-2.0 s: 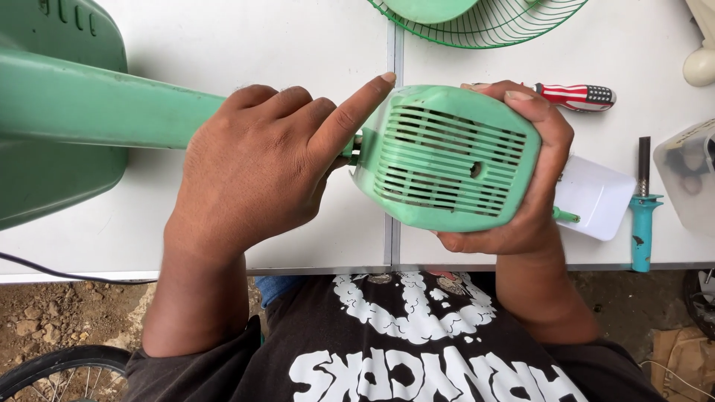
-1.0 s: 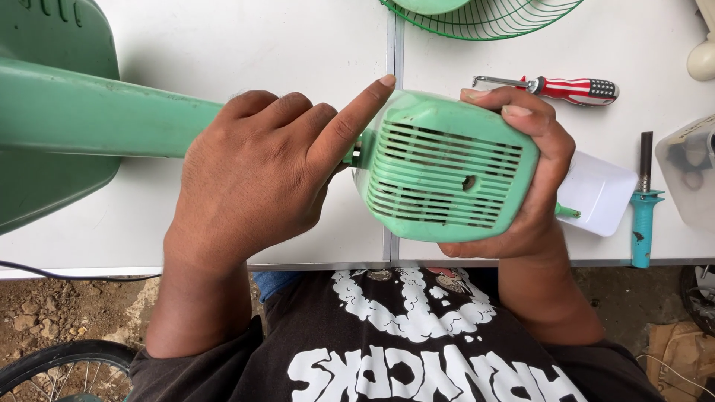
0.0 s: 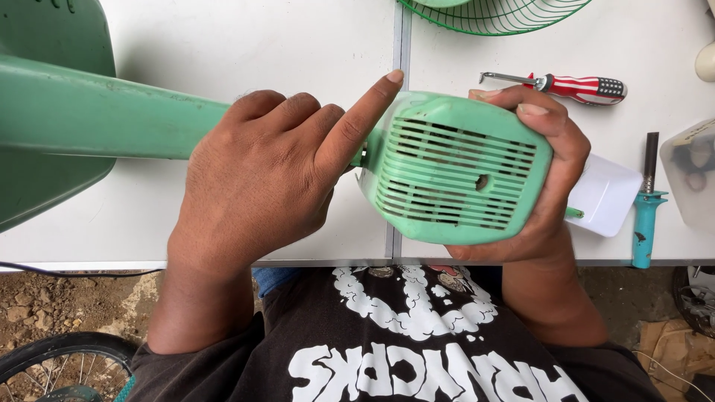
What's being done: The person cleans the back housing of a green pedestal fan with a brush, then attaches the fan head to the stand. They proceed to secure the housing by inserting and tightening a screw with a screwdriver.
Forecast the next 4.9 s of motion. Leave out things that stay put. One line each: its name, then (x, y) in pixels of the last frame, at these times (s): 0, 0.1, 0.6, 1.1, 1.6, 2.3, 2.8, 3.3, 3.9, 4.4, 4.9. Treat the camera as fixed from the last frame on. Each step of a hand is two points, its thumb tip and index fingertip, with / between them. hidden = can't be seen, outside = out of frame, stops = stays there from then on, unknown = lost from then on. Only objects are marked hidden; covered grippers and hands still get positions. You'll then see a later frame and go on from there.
green fan stand: (123, 118) (124, 117) (124, 115) (134, 111) (129, 113) (134, 113) (133, 108) (119, 110) (110, 107) (98, 103) (94, 105)
flag-patterned screwdriver: (564, 86) (564, 86) (564, 86) (564, 86) (564, 86) (564, 86) (564, 86) (564, 86) (564, 86) (571, 91) (658, 86)
small metal screw: (481, 78) (481, 78) (481, 78) (481, 78) (481, 78) (481, 78) (481, 78) (481, 78) (481, 78) (488, 82) (548, 68)
left hand: (299, 140)/(389, 77) (302, 134)/(386, 71) (301, 137)/(393, 79) (367, 205)/(400, 83) (396, 227)/(399, 79) (403, 233)/(403, 83) (398, 219)/(395, 90) (401, 244)/(385, 79) (397, 240)/(381, 78) (397, 255)/(383, 79) (396, 269)/(383, 78)
right hand: (446, 248)/(533, 114) (441, 253)/(527, 121) (433, 255)/(521, 128) (441, 252)/(520, 120) (441, 254)/(522, 120) (440, 257)/(521, 126) (442, 251)/(525, 121) (474, 294)/(601, 111) (591, 125)/(603, 68) (572, 108)/(571, 86) (643, 110)/(653, 67)

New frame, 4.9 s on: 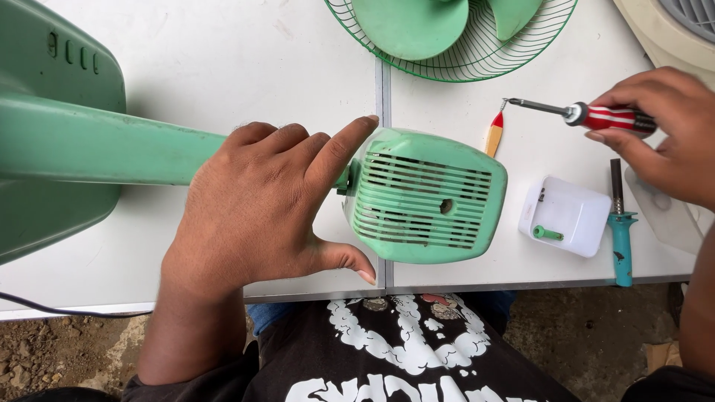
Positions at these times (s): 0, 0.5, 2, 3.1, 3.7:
flag-patterned screwdriver: (597, 116) (607, 171) (586, 174) (617, 181) (602, 173)
small metal screw: (503, 105) (477, 197) (446, 202) (467, 214) (453, 203)
left hand: (383, 284)/(363, 118) (381, 280)/(358, 119) (387, 261)/(367, 126) (386, 252)/(366, 130) (385, 251)/(366, 129)
right hand: (597, 136)/(600, 100) (611, 193)/(607, 145) (616, 189)/(619, 139) (640, 201)/(643, 149) (629, 194)/(631, 144)

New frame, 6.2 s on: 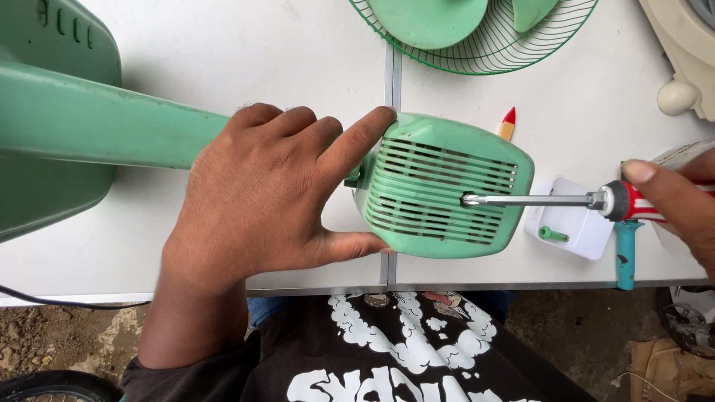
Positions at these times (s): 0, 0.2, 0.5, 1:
flag-patterned screwdriver: hidden (624, 227) (636, 240) (666, 246)

